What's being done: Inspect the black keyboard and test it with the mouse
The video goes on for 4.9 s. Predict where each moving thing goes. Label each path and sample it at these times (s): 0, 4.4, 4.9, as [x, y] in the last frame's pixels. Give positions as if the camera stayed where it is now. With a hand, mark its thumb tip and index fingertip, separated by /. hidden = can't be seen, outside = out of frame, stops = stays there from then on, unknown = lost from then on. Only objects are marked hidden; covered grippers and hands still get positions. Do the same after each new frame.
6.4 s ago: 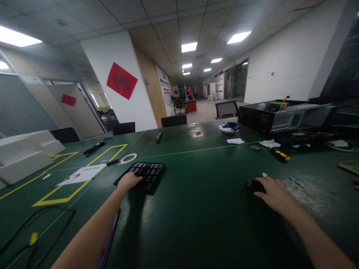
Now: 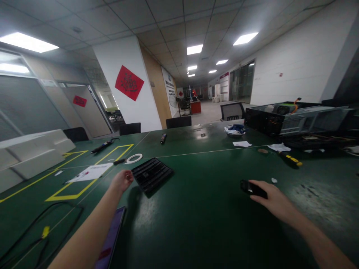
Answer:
black keyboard: [151, 176] [239, 212] [240, 212]
left hand: [131, 168]/[132, 168] [214, 207]/[220, 206] [221, 212]/[215, 197]

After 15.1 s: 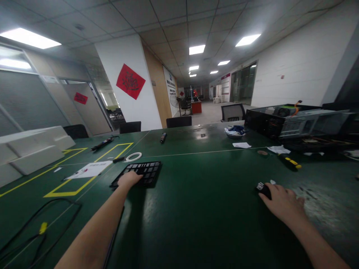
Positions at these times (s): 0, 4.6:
black keyboard: [140, 174] [209, 185]
left hand: [142, 175]/[137, 178] [194, 189]/[190, 184]

